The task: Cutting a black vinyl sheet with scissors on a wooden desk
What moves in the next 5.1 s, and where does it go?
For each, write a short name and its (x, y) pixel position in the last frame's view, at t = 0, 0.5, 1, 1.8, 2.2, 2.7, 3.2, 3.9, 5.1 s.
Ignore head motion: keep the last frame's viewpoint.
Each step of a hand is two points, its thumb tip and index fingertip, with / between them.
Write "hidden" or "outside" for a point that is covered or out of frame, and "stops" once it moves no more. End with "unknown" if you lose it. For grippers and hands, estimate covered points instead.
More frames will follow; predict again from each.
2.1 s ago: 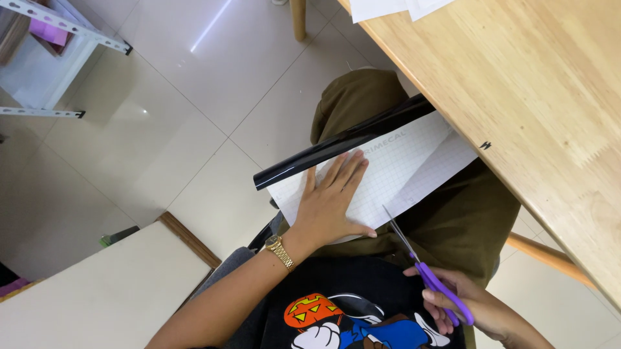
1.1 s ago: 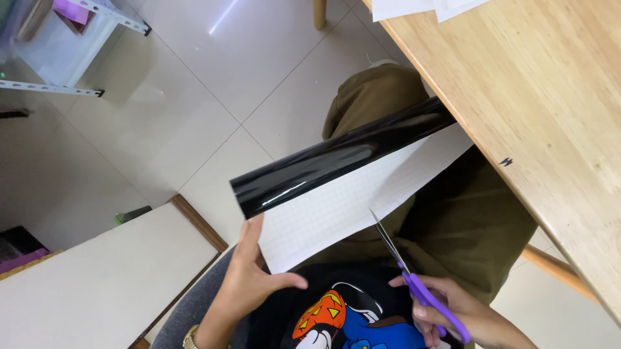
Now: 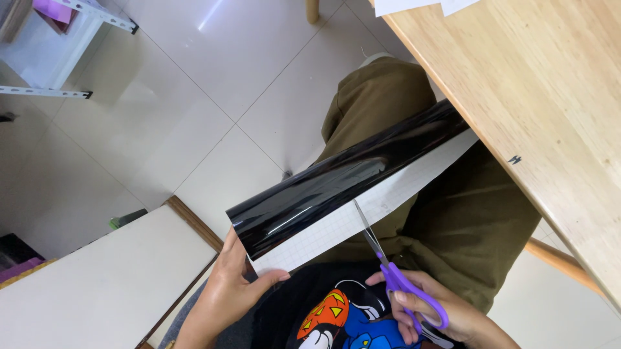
purple-handled scissors: (390, 269) (384, 268) (382, 267) (378, 267) (378, 268) (358, 250) (355, 251) (353, 245) (370, 243)
long black vinyl sheet with grid backing: (354, 189) (350, 189) (350, 190) (345, 185) (346, 184) (337, 180) (334, 180) (336, 177) (357, 164)
left hand: (285, 272)/(267, 220) (283, 273)/(266, 222) (282, 272)/(267, 222) (279, 272)/(262, 217) (278, 273)/(261, 222) (270, 278)/(249, 229) (266, 276)/(247, 226) (266, 280)/(249, 221) (272, 170)/(292, 152)
right hand: (392, 297)/(368, 284) (386, 295)/(363, 284) (384, 294)/(361, 281) (378, 298)/(364, 288) (375, 300)/(362, 292) (358, 278)/(350, 263) (348, 278)/(344, 269) (345, 272)/(339, 260) (373, 273)/(359, 261)

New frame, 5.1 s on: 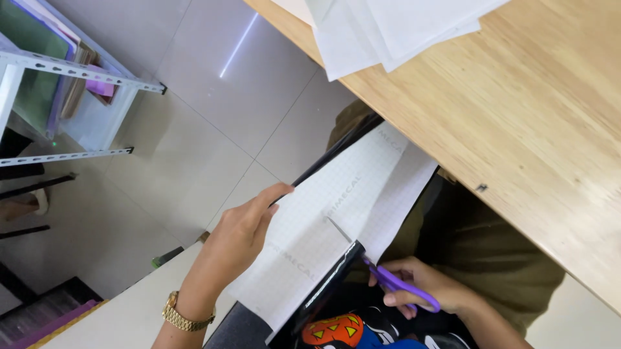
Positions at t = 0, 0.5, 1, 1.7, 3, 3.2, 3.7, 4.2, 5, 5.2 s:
purple-handled scissors: (378, 271) (405, 278) (430, 299) (434, 295) (425, 280) (427, 278) (430, 280) (423, 278) (433, 282) (406, 270)
long black vinyl sheet with grid backing: (349, 199) (344, 193) (358, 192) (366, 191) (365, 181) (367, 180) (371, 193) (367, 195) (371, 187) (374, 181)
left hand: (272, 213)/(288, 195) (275, 235)/(283, 211) (306, 256)/(305, 216) (311, 250)/(313, 211) (306, 237)/(315, 207) (306, 229)/(312, 202) (322, 241)/(334, 208) (319, 239)/(328, 206) (320, 244)/(332, 213) (322, 244)/(333, 213)
right hand: (382, 302)/(371, 289) (411, 310)/(400, 297) (427, 332)/(418, 317) (430, 331)/(422, 314) (428, 313)/(429, 293) (425, 312)/(425, 297) (431, 313)/(421, 294) (420, 314)/(419, 298) (417, 309)/(408, 277) (424, 310)/(438, 297)

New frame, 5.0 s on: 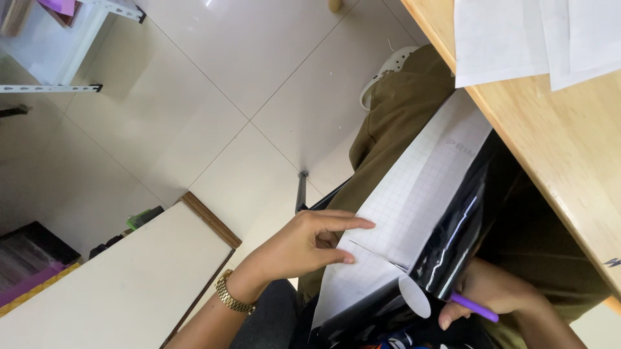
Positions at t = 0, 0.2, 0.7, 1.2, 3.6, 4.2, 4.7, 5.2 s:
purple-handled scissors: (458, 300) (425, 279) (421, 280) (495, 306) hidden hidden (508, 323) (493, 335)
long black vinyl sheet with grid backing: (427, 204) (432, 198) (445, 199) (382, 158) (420, 170) (445, 193) (421, 174) (418, 201)
short curled black vinyl piece: hidden hidden (378, 312) outside hidden hidden hidden hidden
small piece of white tape: hidden hidden hidden hidden (311, 53) (309, 135) hidden hidden
left hand: (355, 261)/(373, 227) (357, 262)/(375, 227) (367, 279)/(385, 242) (383, 298)/(405, 236) (392, 218)/(405, 184) (464, 260)/(452, 225) (455, 246)/(518, 176) (441, 260)/(474, 190)
right hand: (439, 327)/(427, 287) (441, 324)/(458, 313) (432, 318)/(420, 291) outside/(469, 302) unknown

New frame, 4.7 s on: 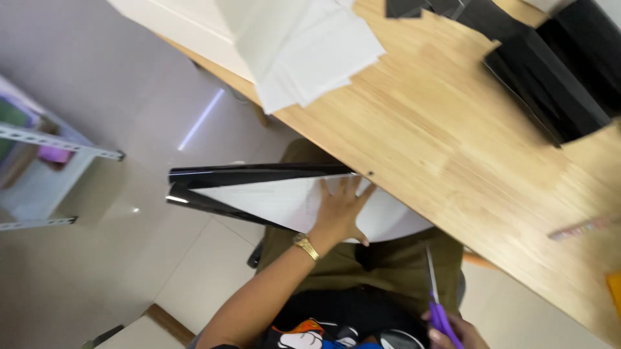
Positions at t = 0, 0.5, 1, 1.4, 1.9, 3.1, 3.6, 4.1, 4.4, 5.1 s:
purple-handled scissors: (437, 308) (410, 307) (397, 286) (392, 292) (389, 293) (456, 316) (446, 314) (419, 315) (401, 309) (381, 290)
long black vinyl sheet with grid backing: (320, 199) (317, 212) (298, 209) (304, 200) (302, 213) (286, 212) (290, 212) (290, 218) (288, 228) (290, 230)
small piece of white tape: hidden hidden hidden hidden (190, 186) (169, 189) (171, 195) (172, 205) (173, 237) (173, 236)
left hand: (366, 247)/(374, 182) (351, 255)/(343, 191) (329, 259)/(326, 195) (342, 245)/(344, 184) (347, 242)/(362, 210) (351, 250)/(362, 245) (356, 246)/(354, 253) (357, 242)/(357, 251) (364, 243)/(364, 250) (363, 248)/(365, 250)
right hand: (430, 330)/(423, 316) (405, 326)/(400, 324) (394, 295)/(386, 306) (395, 298)/(380, 313) (383, 304)/(376, 313) (444, 332)/(441, 340) (435, 328)/(427, 333) (412, 335)/(403, 338) (394, 324)/(390, 333) (370, 304)/(369, 312)

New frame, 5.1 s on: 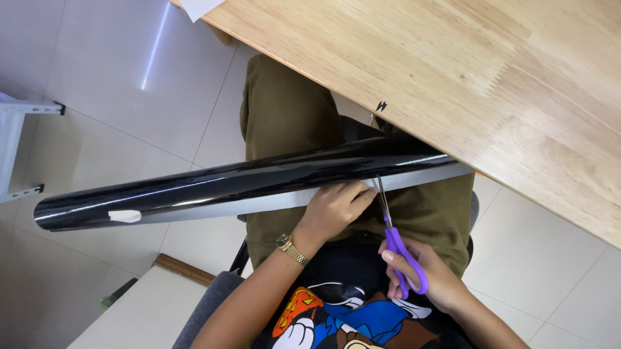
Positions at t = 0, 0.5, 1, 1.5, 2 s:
long black vinyl sheet with grid backing: (277, 180) (278, 181) (279, 181) (280, 179) (280, 140)
small piece of white tape: (124, 216) (133, 219) (134, 219) (137, 215) hidden
left hand: (368, 189)/(371, 192) (369, 192)/(374, 194) (369, 191)/(373, 193) (369, 193)/(375, 194) (347, 148)/(359, 134)

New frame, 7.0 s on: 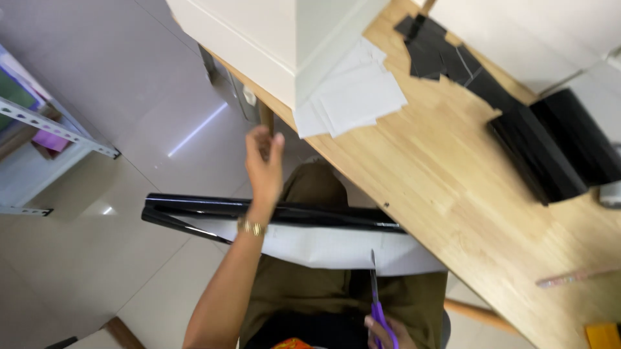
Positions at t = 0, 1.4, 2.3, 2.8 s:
long black vinyl sheet with grid backing: (306, 231) (314, 244) (314, 259) (308, 255)
left hand: (278, 138)/(267, 130) (368, 281)/(372, 285) (373, 294)/(375, 298) (345, 282)/(372, 228)
right hand: (366, 319)/(369, 332) (364, 323)/(366, 329) (364, 318)/(361, 318) (359, 324)/(361, 331)

